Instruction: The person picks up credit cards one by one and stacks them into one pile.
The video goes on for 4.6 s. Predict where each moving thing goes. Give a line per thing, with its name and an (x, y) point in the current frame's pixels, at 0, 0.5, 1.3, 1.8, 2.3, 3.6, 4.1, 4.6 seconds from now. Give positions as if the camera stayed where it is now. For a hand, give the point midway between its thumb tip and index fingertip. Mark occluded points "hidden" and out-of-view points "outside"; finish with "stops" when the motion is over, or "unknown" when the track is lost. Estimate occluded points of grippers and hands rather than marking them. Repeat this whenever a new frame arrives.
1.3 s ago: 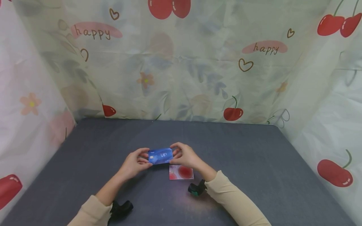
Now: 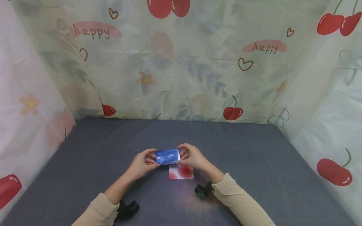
blue VIP card: (167, 157) (170, 157) (173, 158) (175, 159) (177, 160) (180, 164) (181, 165) (181, 167)
left hand: (158, 156) (161, 156) (165, 157) (166, 157) (168, 158) (170, 162) (171, 164) (172, 165)
right hand: (177, 155) (180, 155) (183, 156) (184, 157) (186, 158) (189, 162) (190, 163) (190, 165)

